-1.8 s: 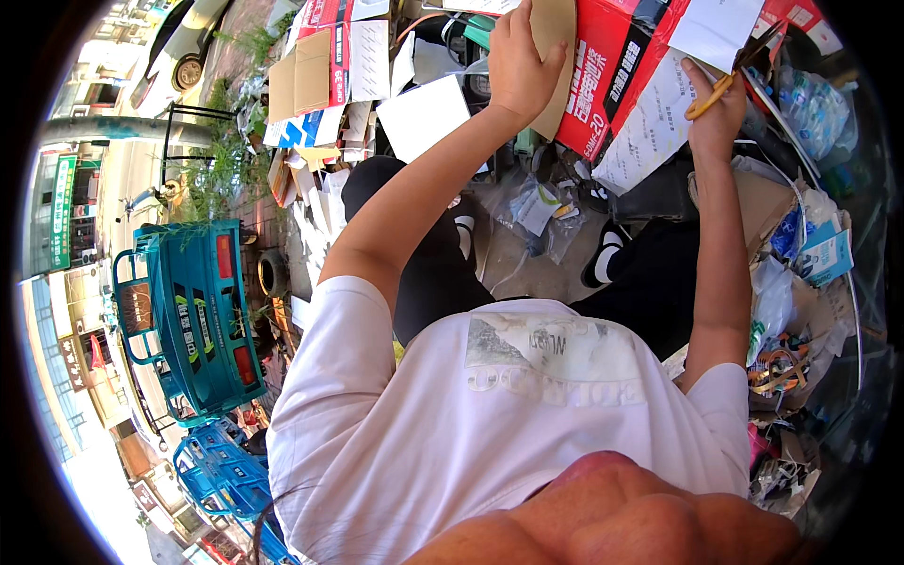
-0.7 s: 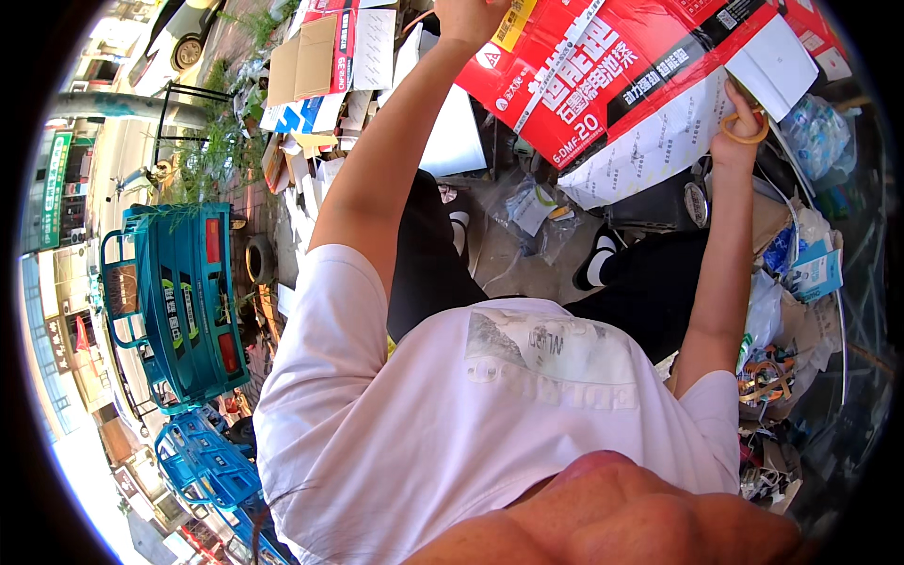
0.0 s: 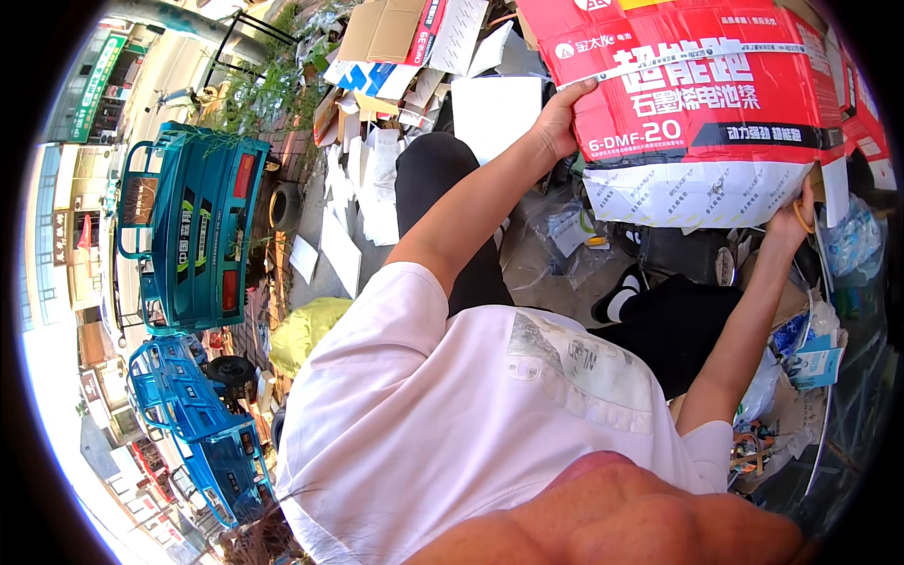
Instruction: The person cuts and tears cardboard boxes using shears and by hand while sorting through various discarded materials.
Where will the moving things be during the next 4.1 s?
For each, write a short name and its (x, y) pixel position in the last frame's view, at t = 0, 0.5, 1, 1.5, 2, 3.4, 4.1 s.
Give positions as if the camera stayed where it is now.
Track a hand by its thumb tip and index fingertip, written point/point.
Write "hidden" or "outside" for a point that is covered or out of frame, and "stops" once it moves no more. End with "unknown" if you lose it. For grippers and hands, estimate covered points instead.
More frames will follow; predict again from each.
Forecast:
red battery cardboard box: (692, 99) (554, 5) (358, 22) (374, 51) stops
orange-handled shears: (805, 212) (773, 161) (759, 164) (776, 178) (767, 228) (706, 161) (758, 141)
bent white foam sheet: (713, 230) (713, 230) (713, 230) (713, 230) (713, 230) (713, 230) (702, 111)
left hand: (595, 80)/(605, 82) outside (326, 55)/(329, 62) outside/(534, 0) (582, 52)/(595, 56) (586, 48)/(600, 57) (591, 49)/(594, 52)
right hand: (805, 177)/(799, 165) (788, 150)/(771, 145) (772, 147)/(759, 150) (785, 161)/(774, 164) (766, 212)/(760, 217) (687, 160)/(697, 167) (743, 129)/(741, 127)

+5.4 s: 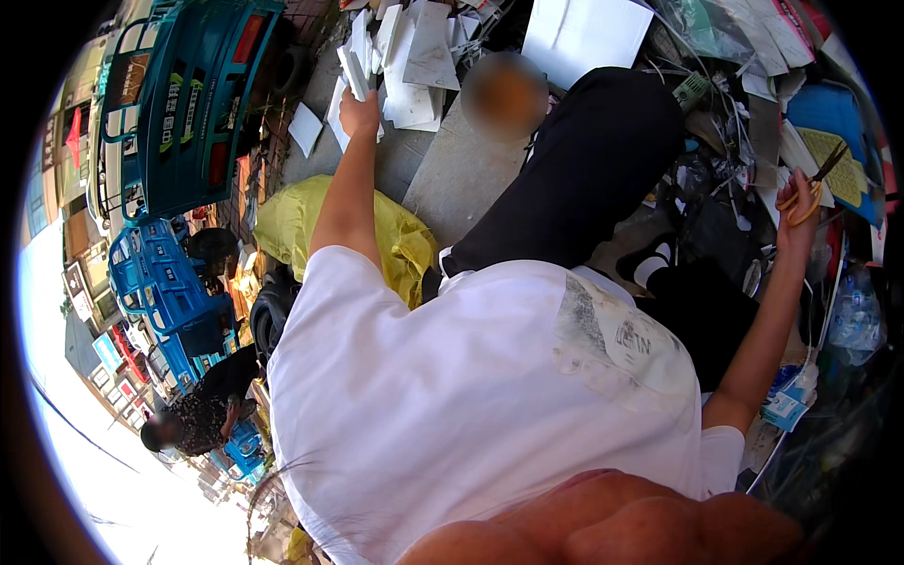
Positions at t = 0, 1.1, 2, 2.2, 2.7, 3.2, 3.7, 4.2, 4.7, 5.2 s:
orange-handled shears: (808, 191) (854, 278) (759, 291) (742, 321) (714, 310) (751, 285) (803, 143) (747, 275) (759, 267) (801, 250)
black appliance with oval badge: (720, 240) (720, 240) (720, 240) (720, 240) (720, 240) (727, 228) (766, 137) (779, 197) stops
yellow and black cardboard box: hidden (778, 154) (778, 154) (778, 154) (778, 154) (778, 154) (778, 154) (778, 154) (778, 154) (791, 167)
left hand: (371, 92)/(346, 86) (821, 115)/(823, 83) (767, 50)/(761, 47) (775, 59)/(767, 57) (771, 65)/(765, 66) (772, 66)/(769, 74) (762, 42)/(756, 43) (769, 53)/(761, 54) (767, 65)/(756, 65) (789, 128)/(789, 107)
right hand: (798, 173)/(799, 173) (859, 261)/(850, 250) (753, 291)/(753, 296) (732, 310)/(727, 319) (716, 294)/(704, 303) (742, 258)/(738, 281) (767, 130)/(790, 137) (740, 262)/(745, 274) (752, 260)/(753, 270) (838, 246)/(838, 257)

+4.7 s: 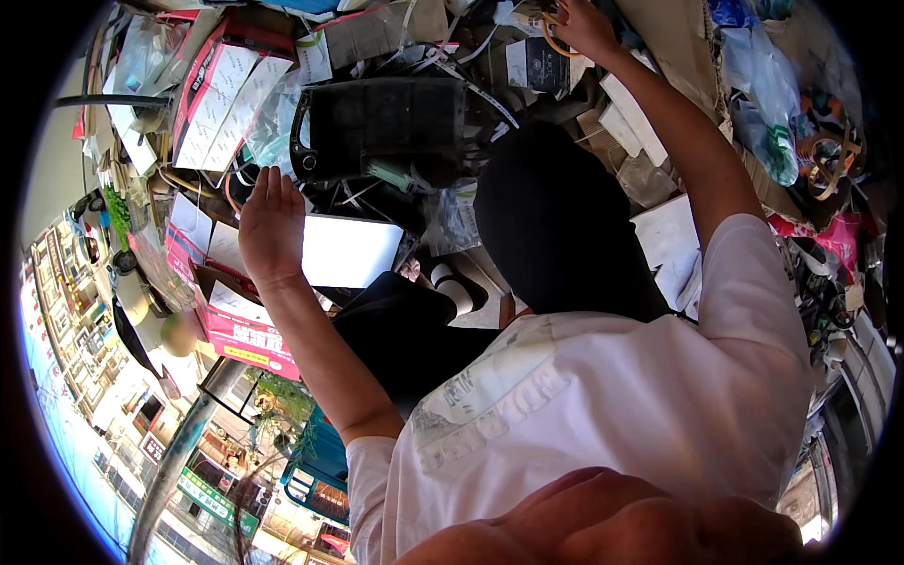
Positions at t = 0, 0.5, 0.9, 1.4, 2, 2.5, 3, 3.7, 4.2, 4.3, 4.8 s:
orange-handled shears: (557, 28) (472, 11) (330, 14) (436, 28) (537, 81) (521, 87) stops
yellow and black cardboard box: (374, 34) (375, 31) (306, 65) (320, 64) (333, 118) (341, 117) (334, 114) (331, 93) (362, 65) (390, 92) (259, 116)
left hand: (252, 187)/(267, 164) (291, 154)/(274, 134) (337, 138)/(300, 104) (267, 153)/(253, 134) (237, 184)/(243, 178) (230, 191)/(238, 179) (220, 193)/(232, 173) (263, 194)/(217, 178) (339, 183)/(323, 171) (326, 184)/(305, 175) (231, 192)/(230, 181)
right hand: (556, 25)/(572, 20) outside (311, 31)/(342, 4) (412, 36)/(431, 22) (534, 90)/(549, 75) (434, 27)/outside (290, 77)/(242, 78) (243, 32)/(264, 11) (262, 6)/outside (258, 7)/outside (273, 26)/outside

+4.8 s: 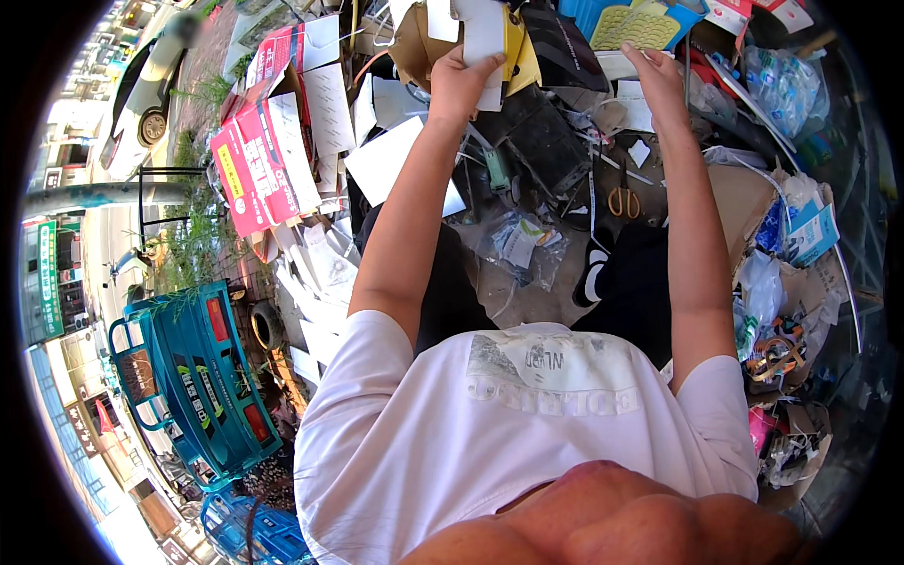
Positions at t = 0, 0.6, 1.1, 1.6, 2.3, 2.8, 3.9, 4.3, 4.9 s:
yellow and black cardboard box: (506, 49) (535, 39) (497, 66) (521, 30) (549, 25) (516, 33) hidden hidden hidden
left hand: (503, 58)/(497, 53) (456, 41)/(453, 35) (449, 54)/(462, 57) (462, 41)/(470, 34) (492, 47)/(482, 42) (474, 52)/(478, 52) (430, 93)/(444, 93) (431, 84)/(446, 83) (445, 79)/(462, 78)
right hand: (623, 47)/(641, 49) (630, 42)/(633, 37) (633, 27)/(599, 22) (565, 62)/(581, 41) (571, 51)/(565, 47) (571, 43)/(556, 46) (643, 2)/outside (682, 211)/(673, 205) (674, 302)/(661, 290)

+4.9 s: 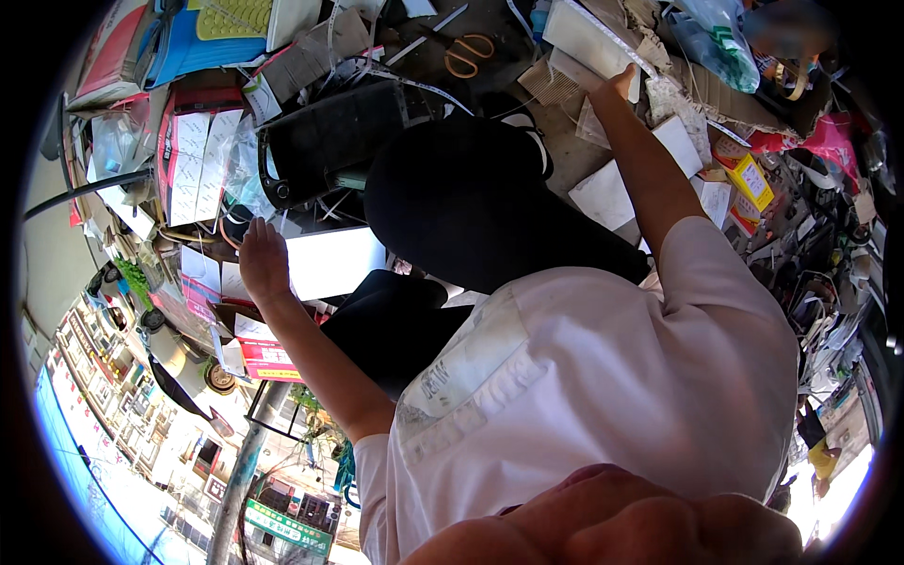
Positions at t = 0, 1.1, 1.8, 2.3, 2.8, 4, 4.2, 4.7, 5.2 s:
stack of white foam sheets: (589, 47) (517, 57) (229, 104) (239, 131) (256, 142) (255, 169) (249, 174) (244, 190) (236, 304)
long white foam strip: (621, 184) (621, 184) (621, 184) (621, 184) (659, 137) (629, 177) (625, 159) (435, 97) (93, 340)
dirty speckled foam piece: (678, 113) (678, 113) (678, 113) (678, 113) hidden (630, 149) (635, 130) (604, 101) (142, 357)
left hand: (241, 242)/(242, 228) (273, 191)/(280, 171) (201, 189)/(215, 164) (214, 217)/(224, 197) (230, 222)/(241, 201) (232, 254)/(238, 231) (232, 260)/(240, 231) (234, 278)/(240, 244) (234, 343)/(224, 314)
right hand: (628, 63)/(607, 62) (569, 73)/(550, 77) (354, 73)/(346, 72) (634, 168)/(623, 151) (670, 139)/(667, 119) (649, 161)/(638, 139) (646, 140)/(639, 115) (601, 52)/outside unknown

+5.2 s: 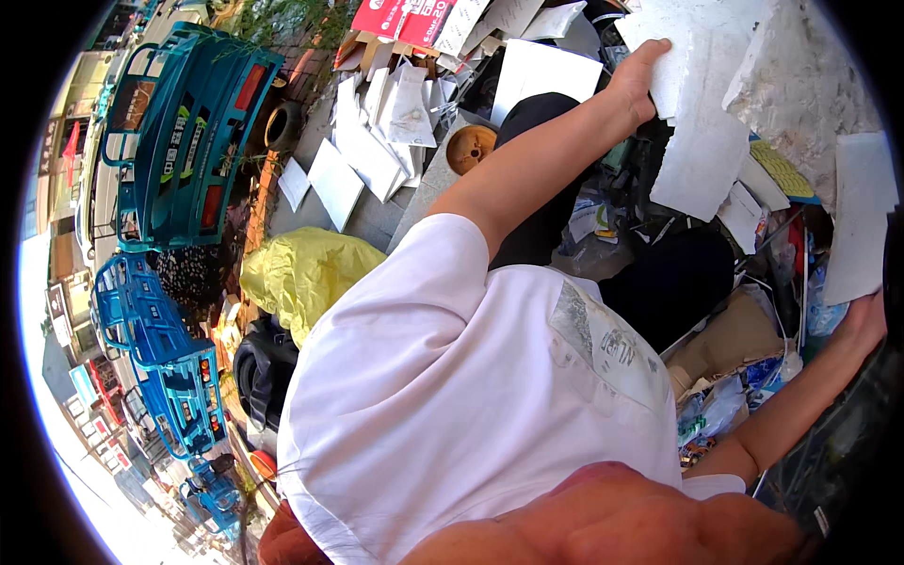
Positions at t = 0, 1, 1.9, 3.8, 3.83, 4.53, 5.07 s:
stack of white foam sheets: (702, 92) (399, 121) (371, 116) hidden hidden hidden hidden
long white foam strip: (859, 215) hidden (595, 256) outside (421, 4) hidden hidden
dirty speckled foam piece: (802, 82) (299, 150) hidden hidden hidden hidden hidden
left hand: (666, 43)/(675, 45) (354, 147)/(364, 138) (430, 39)/(443, 30) outside (421, 3)/(429, 10) (482, 129)/(476, 134) (498, 120)/(487, 120)

